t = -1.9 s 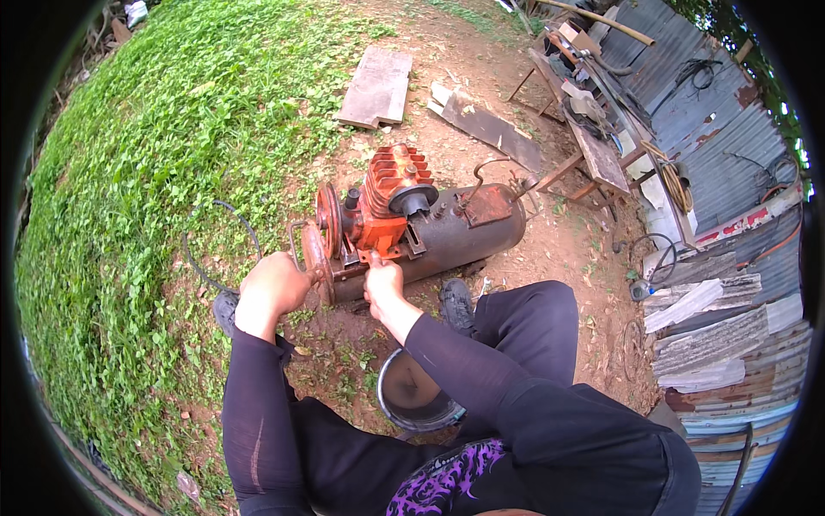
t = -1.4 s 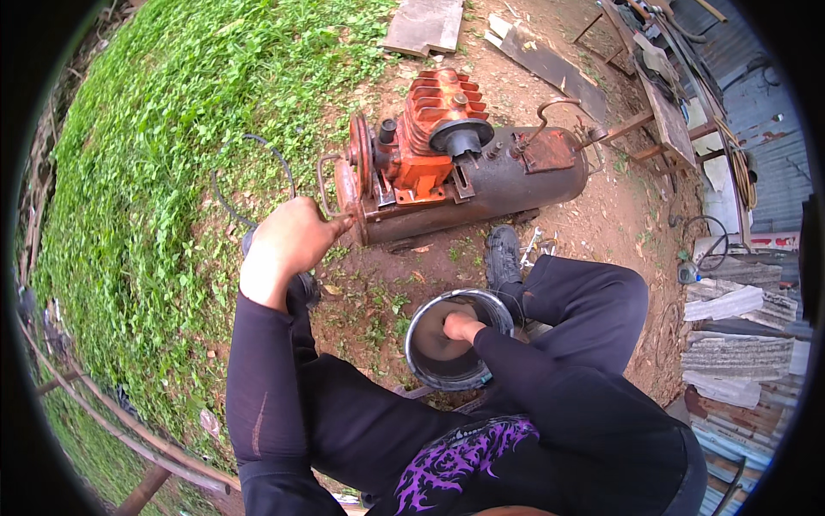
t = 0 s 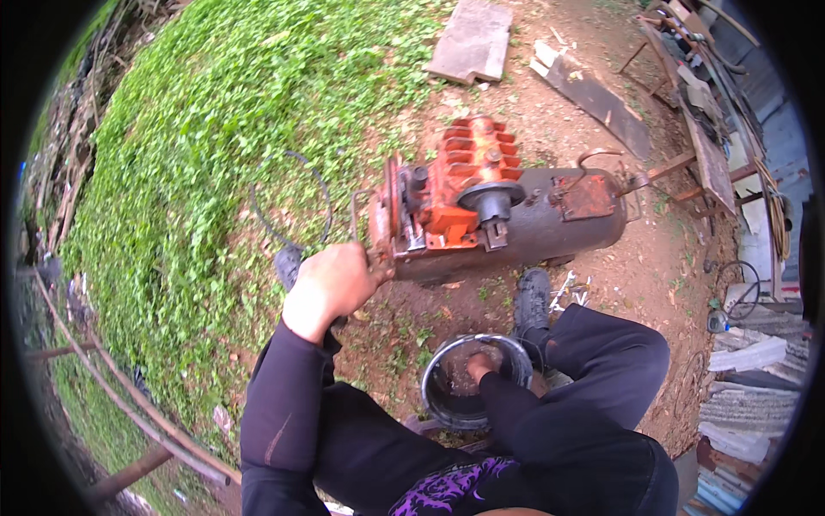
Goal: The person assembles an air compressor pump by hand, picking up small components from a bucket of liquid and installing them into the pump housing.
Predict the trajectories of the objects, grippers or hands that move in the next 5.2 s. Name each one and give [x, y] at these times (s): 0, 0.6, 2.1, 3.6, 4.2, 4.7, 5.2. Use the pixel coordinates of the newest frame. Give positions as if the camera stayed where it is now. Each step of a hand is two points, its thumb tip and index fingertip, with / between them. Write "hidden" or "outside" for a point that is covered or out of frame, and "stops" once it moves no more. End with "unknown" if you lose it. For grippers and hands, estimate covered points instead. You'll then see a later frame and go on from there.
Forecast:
left hand: [388, 276]/[357, 268] [374, 258]/[347, 257] [364, 255]/[347, 254] [363, 240]/[343, 240] [373, 239]/[352, 240] [363, 236]/[341, 233] [362, 238]/[345, 233]
right hand: [468, 359]/[469, 362] [472, 215]/[446, 204] [470, 217]/[449, 215] [441, 210]/[436, 209] [447, 226]/[444, 224] [437, 219]/[433, 219] [443, 213]/[430, 228]

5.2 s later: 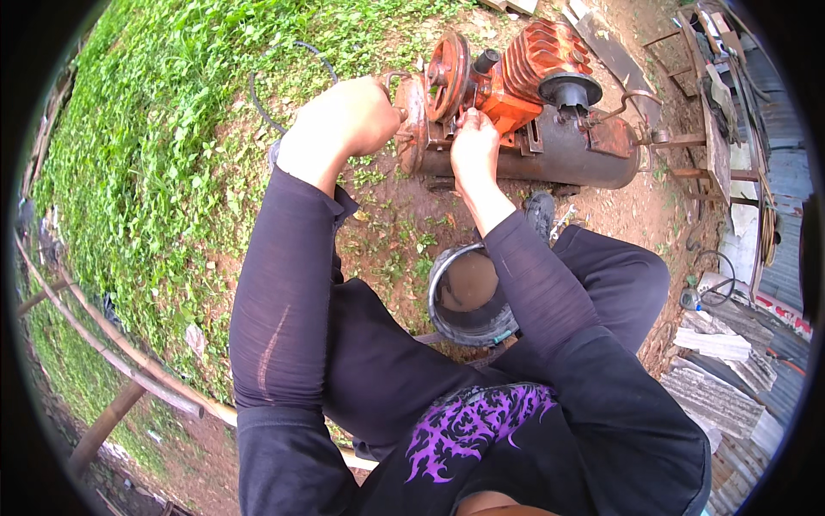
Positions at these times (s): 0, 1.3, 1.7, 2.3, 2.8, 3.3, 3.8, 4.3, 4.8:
left hand: [397, 113]/[371, 110] [403, 121]/[377, 119] [407, 116]/[383, 113] [408, 123]/[384, 121] stops

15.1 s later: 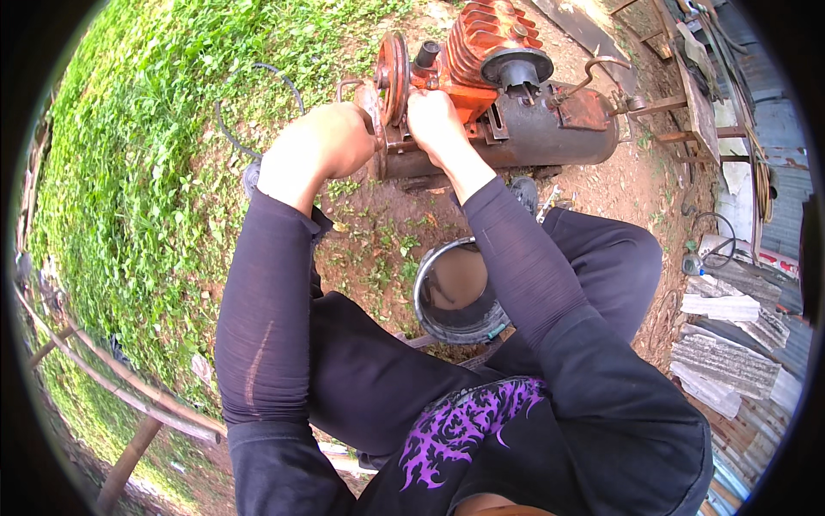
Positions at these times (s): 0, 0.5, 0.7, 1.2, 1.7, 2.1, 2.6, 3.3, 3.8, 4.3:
left hand: [374, 144]/[353, 134] [373, 137]/[355, 128] [367, 126]/[355, 124] [372, 150]/[351, 146] [372, 133]/[341, 128] [373, 132]/[338, 131] [374, 134]/[339, 134] [373, 132]/[346, 135] [381, 134]/[353, 132] [383, 136]/[354, 131]
right hand: [409, 91]/[406, 113] [451, 238]/[467, 254] [458, 288]/[465, 295] [472, 273]/[473, 274] [471, 212]/[470, 218] [431, 107]/[425, 121] [423, 107]/[412, 120] [426, 106]/[416, 120] [420, 106]/[413, 124] [426, 105]/[419, 127]

